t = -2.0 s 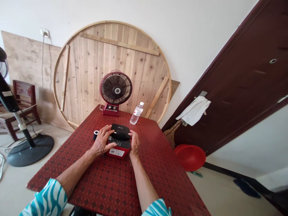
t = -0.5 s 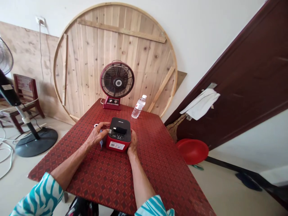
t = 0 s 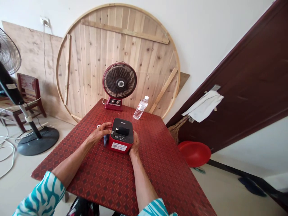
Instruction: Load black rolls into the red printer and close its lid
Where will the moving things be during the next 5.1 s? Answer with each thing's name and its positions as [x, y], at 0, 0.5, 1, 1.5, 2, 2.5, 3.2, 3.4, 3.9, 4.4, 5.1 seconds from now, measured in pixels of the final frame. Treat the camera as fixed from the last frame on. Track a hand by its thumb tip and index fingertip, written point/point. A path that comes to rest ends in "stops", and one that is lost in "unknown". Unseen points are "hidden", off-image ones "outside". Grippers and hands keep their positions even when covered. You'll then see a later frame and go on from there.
black roll with white core: hidden [122, 130] [122, 130] [122, 130] [122, 129] [120, 130] [97, 113] [101, 117] [104, 120] stops
left hand: [111, 131]/[113, 125] [111, 132]/[112, 126] [111, 132]/[112, 125] [115, 122]/[116, 121] [121, 130]/[125, 130] [120, 131]/[122, 129] [103, 110]/[99, 108] [102, 116]/[100, 112] [105, 119]/[102, 114] [98, 132]/[100, 125] [103, 128]/[101, 124]

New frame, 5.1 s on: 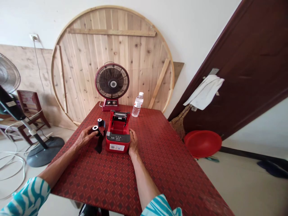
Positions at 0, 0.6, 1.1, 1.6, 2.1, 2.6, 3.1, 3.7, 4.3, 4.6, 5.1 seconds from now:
black roll with white core: [96, 131] [116, 127] [119, 128] [117, 132] stops
left hand: [99, 131]/[98, 128] [118, 128]/[120, 121] [119, 129]/[121, 126] [119, 131]/[120, 132] [114, 146]/[115, 131] [116, 140]/[117, 137] [113, 144]/[115, 139] [113, 144]/[117, 140] [105, 136]/[106, 126] [104, 134]/[106, 125] [105, 134]/[109, 130]
right hand: [130, 132]/[128, 129] [130, 132]/[128, 129] [130, 132]/[127, 129] [130, 132]/[128, 129] [131, 132]/[128, 129] [131, 132]/[128, 129] [132, 130]/[130, 127] [131, 120]/[129, 118] [133, 120]/[128, 119] [133, 130]/[127, 129] [133, 131]/[127, 130]

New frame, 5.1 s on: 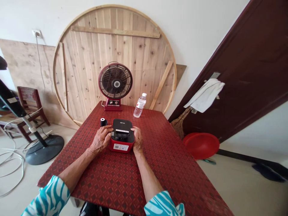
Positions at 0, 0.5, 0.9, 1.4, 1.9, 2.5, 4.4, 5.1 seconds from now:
black roll with white core: [122, 132] [122, 132] [122, 132] [122, 132] [122, 132] [122, 132] hidden [100, 128]
left hand: [109, 134]/[113, 130] [112, 132]/[111, 127] [111, 132]/[111, 126] [113, 133]/[113, 127] [112, 133]/[113, 127] [121, 126]/[120, 124] unknown

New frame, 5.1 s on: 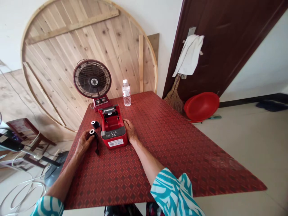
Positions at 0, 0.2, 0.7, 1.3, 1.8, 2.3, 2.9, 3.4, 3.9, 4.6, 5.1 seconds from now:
black roll with white core: [95, 125] [95, 125] [95, 125] [87, 124] [112, 122] [112, 126] stops
left hand: [95, 136]/[92, 132] [95, 135]/[92, 131] [95, 125]/[93, 122] [87, 118]/[88, 113] [114, 124]/[115, 120] [116, 127]/[118, 126] [109, 135]/[112, 131] [111, 139]/[111, 135] [110, 139]/[110, 136] [110, 138]/[107, 131] [98, 132]/[100, 128]
right hand: [125, 122]/[121, 120] [125, 122]/[121, 120] [125, 122]/[121, 120] [125, 122]/[121, 120] [124, 122]/[121, 120] [124, 123]/[121, 121] [125, 123]/[122, 121] [125, 110]/[124, 108] [124, 110]/[119, 114] [124, 120]/[120, 122] [126, 122]/[124, 118]

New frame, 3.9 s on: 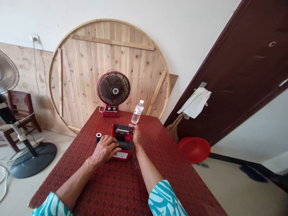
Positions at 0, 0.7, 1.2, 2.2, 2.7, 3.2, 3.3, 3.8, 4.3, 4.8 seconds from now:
left hand: [120, 148]/[119, 146] [119, 147]/[117, 139] [109, 137]/[111, 134] [120, 147]/[120, 143] [111, 142]/[112, 140] [115, 140]/[111, 135] [114, 140]/[111, 136] [113, 141]/[108, 140] [112, 141]/[107, 140] [113, 136]/[111, 133]
right hand: [137, 126]/[129, 127] [135, 135]/[129, 135] [135, 137]/[132, 132] [134, 136]/[129, 133] stops

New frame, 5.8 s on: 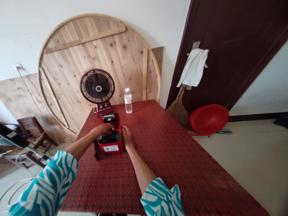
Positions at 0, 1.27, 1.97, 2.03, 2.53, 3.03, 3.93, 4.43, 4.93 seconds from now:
black roll with white core: [109, 132] [97, 130] stops
black roll with white core: [91, 137] [91, 137] [91, 136] [91, 133] [112, 128] [111, 132] [109, 133] hidden hidden
left hand: [111, 134]/[114, 133] [99, 129]/[94, 124] [91, 137]/[89, 135] [92, 134]/[91, 131] [111, 132]/[115, 130] [111, 133]/[113, 133] [104, 140]/[109, 137] [104, 140]/[105, 132] [100, 140]/[105, 134]
right hand: [123, 129]/[120, 127] [123, 129]/[120, 127] [123, 129]/[120, 127] [123, 129]/[120, 127] [123, 129]/[120, 127] [123, 129]/[120, 126] [121, 117]/[119, 114] [124, 128]/[119, 127] [124, 131]/[119, 130]

